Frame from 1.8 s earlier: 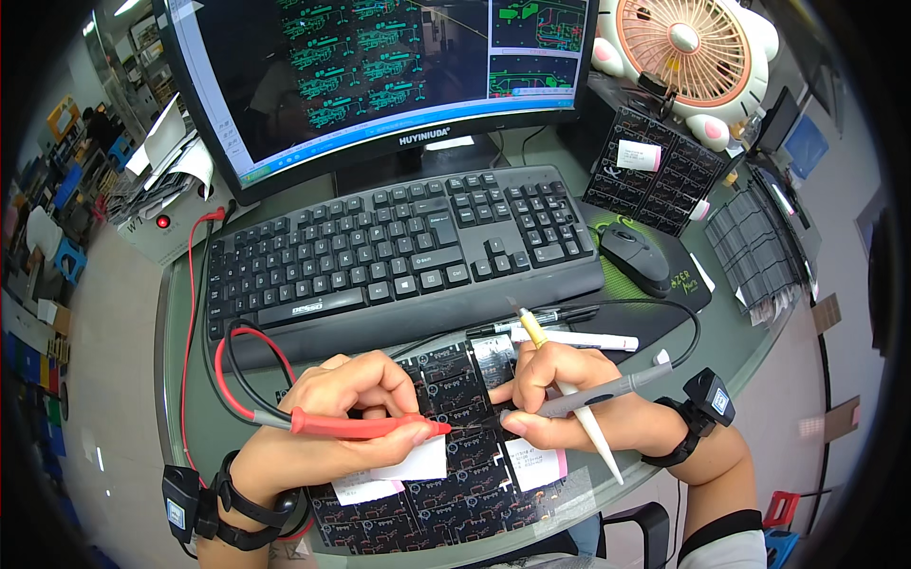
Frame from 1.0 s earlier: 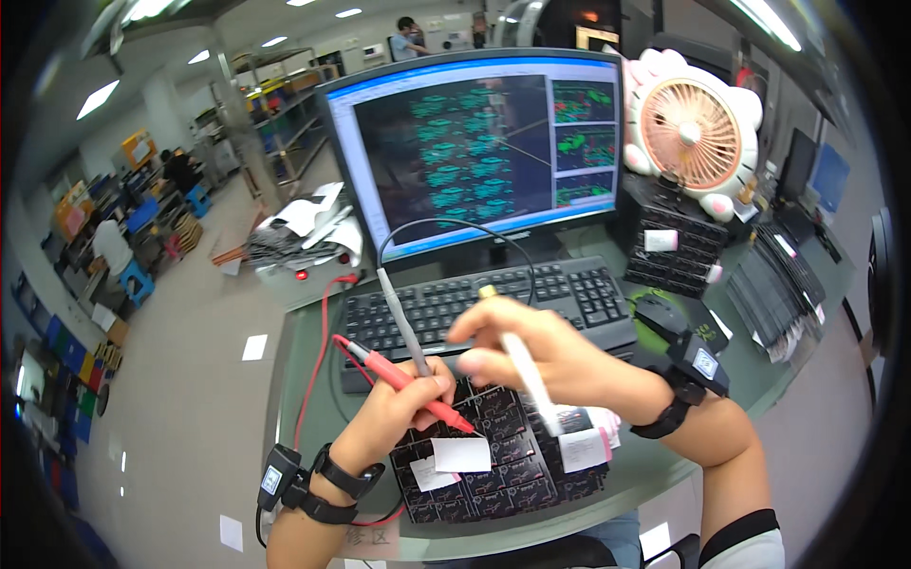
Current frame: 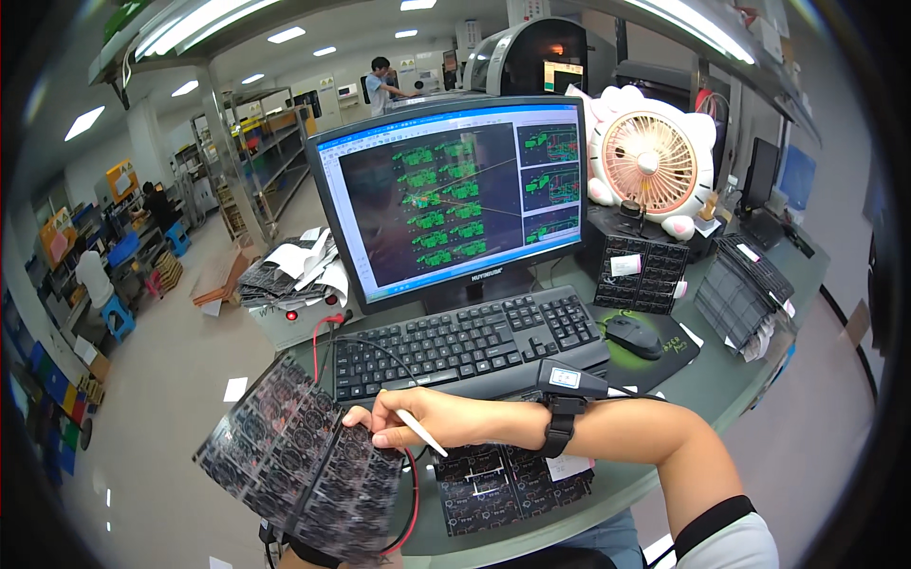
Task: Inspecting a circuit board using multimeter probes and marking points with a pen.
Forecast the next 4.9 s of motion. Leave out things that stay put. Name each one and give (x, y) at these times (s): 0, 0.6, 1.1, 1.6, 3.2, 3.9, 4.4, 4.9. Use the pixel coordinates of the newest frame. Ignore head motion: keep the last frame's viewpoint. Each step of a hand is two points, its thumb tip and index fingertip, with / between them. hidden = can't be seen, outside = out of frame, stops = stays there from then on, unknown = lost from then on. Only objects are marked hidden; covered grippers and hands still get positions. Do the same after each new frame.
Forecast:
red multimeter probe: (324, 432) (346, 440) (400, 457) (419, 478) stops
gray multimeter probe: (313, 410) (336, 417) (376, 433) (388, 452) stops
white pen with yellow end: (417, 428) (553, 370) (583, 393) (584, 395) (585, 397) (585, 397) (586, 389) (587, 381)
black circuit board panel: (305, 458) (491, 455) (521, 458) (515, 456) (515, 455) (516, 455) (519, 461) (519, 462)
left hand: (278, 431)/(290, 412) (332, 410)/(356, 432) (418, 438)/(426, 452) (456, 469)/(444, 462) (460, 476)/(444, 466) stops
right hand: (376, 444)/(381, 440) (506, 380)/(512, 387) (548, 401)/(554, 395) (551, 405)/(555, 396) stops

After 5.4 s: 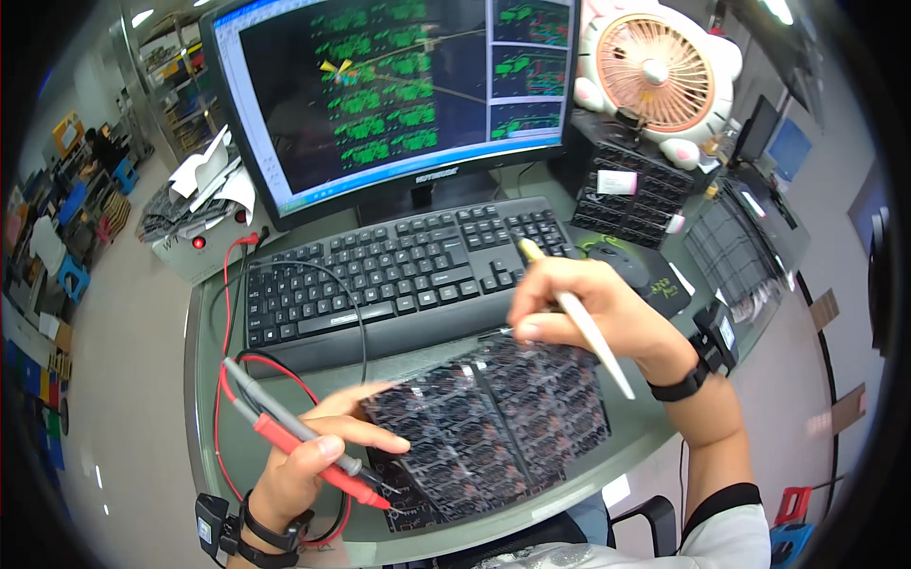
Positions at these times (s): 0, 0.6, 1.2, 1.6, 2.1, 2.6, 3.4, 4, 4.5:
red multimeter probe: (319, 464) (303, 426) (306, 419) (301, 424) (316, 435) (359, 444) (364, 437) (369, 441) (359, 439)
gray multimeter probe: (289, 421) (283, 403) (293, 396) (285, 399) (289, 411) (331, 423) (332, 417) (347, 418) (329, 415)
white pen with yellow end: (581, 319) (539, 417) (777, 246) (774, 247) (650, 270) (622, 263) (573, 229) (574, 242) (596, 257)
black circuit board panel: (491, 424) (390, 266) (773, 198) (758, 228) stops
left hand: (334, 439)/(397, 439) (274, 391)/(331, 348) (305, 380)/(352, 359) (286, 390)/(341, 388) (296, 396)/(343, 409) (384, 436)/(381, 419) (392, 429)/(387, 411) (400, 428)/(396, 412) (387, 424)/(384, 410)
right hand: (520, 334)/(521, 323) (443, 386)/(421, 317) (770, 240)/(773, 226) (759, 230)/(770, 218) (605, 234)/(610, 210) (586, 227)/(581, 221) (553, 207)/(558, 205) (548, 227)/(552, 225) (572, 234)/(571, 218)

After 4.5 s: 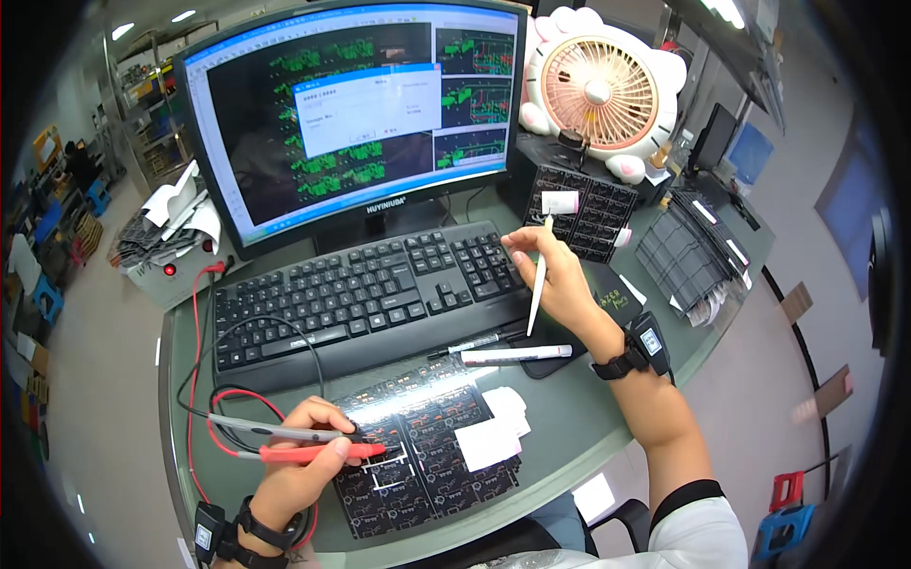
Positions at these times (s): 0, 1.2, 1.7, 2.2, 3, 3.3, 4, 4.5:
red multimeter probe: (322, 454) (316, 460) (317, 458) (319, 458) (294, 427) (274, 392) (289, 387) (278, 384)
gray multimeter probe: (293, 432) (284, 439) (284, 435) (283, 435) (265, 420) (253, 379) (268, 372) (261, 370)
white pen with yellow end: (539, 277) (557, 283) (508, 274) (511, 257) (540, 278) (489, 353) (499, 362) (508, 345)
left hand: (346, 440)/(343, 427) (338, 448)/(324, 435) (340, 446)/(330, 434) (345, 443)/(334, 435) (304, 405)/(328, 399) (280, 363)/(314, 352) (289, 360)/(320, 348) (275, 356)/(309, 347)
right hand: (515, 258)/(514, 243) (531, 248)/(527, 243) (482, 257)/(483, 254) (494, 233)/(500, 232) (520, 256)/(523, 255) (451, 361)/(452, 340) (461, 359)/(458, 346) (470, 336)/(469, 324)

